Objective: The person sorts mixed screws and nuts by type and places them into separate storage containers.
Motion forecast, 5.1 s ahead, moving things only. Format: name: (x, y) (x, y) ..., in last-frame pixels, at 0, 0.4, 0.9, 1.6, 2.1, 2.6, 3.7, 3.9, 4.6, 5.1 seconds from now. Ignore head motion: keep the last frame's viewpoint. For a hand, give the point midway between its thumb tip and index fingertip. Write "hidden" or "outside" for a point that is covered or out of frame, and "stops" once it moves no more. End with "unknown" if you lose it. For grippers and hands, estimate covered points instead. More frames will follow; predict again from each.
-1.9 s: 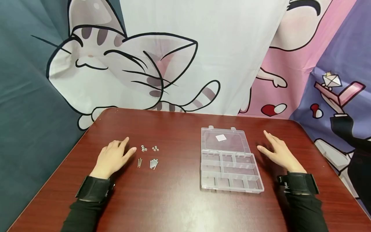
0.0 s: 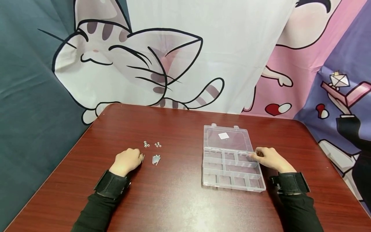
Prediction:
left hand: (135, 158) (135, 158) (134, 157) (135, 156) (168, 152) (196, 148) (204, 147) (204, 147) (198, 147) (175, 146)

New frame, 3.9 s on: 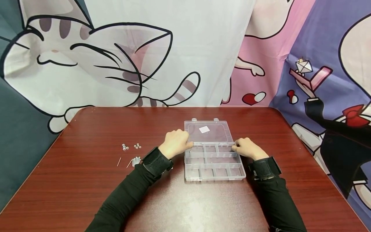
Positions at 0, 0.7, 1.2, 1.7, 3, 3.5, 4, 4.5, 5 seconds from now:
left hand: (183, 144) (177, 144) (153, 147) (126, 152) (112, 160) (112, 160) (113, 159) (125, 151) (144, 143)

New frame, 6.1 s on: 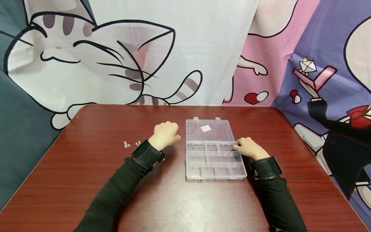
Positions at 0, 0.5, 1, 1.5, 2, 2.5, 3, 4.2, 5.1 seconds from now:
left hand: (171, 136) (180, 136) (187, 137) (190, 137) (189, 136) (187, 136) (175, 137) (128, 147) (122, 158)

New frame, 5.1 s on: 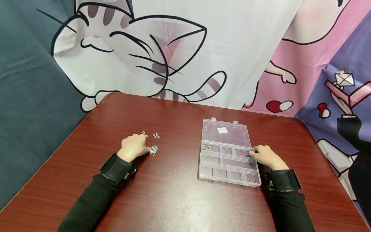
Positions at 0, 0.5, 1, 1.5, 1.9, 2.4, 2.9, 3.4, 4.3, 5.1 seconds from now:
thin brass screw: hidden hidden hidden hidden hidden (154, 142) (165, 137) (176, 136) hidden hidden
left hand: (142, 148) (142, 149) (141, 149) (141, 149) (140, 149) (146, 144) (157, 138) (170, 137) (191, 138) (203, 139)

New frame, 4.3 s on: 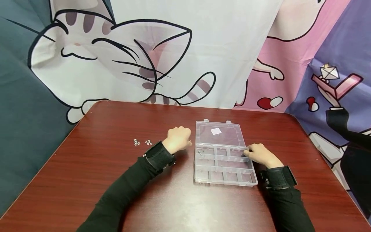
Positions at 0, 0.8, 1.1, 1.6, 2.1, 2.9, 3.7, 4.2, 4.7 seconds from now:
left hand: (184, 142) (196, 143) (200, 144) (200, 143) (203, 143) (193, 141) (168, 135) (150, 135) (135, 137)

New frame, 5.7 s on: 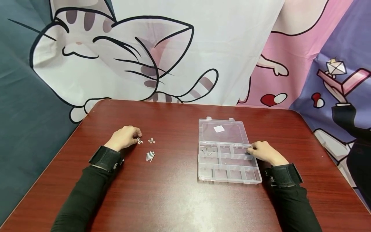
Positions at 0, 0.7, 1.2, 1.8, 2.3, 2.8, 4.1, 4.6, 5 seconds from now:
silver hex nut: (139, 139) (138, 138) (137, 138) (137, 138) (146, 135) (156, 134) (186, 134) (196, 135) (204, 137)
left hand: (134, 138) (133, 138) (131, 140) (131, 139) (139, 136) (150, 135) (179, 133) (189, 135) (196, 137)

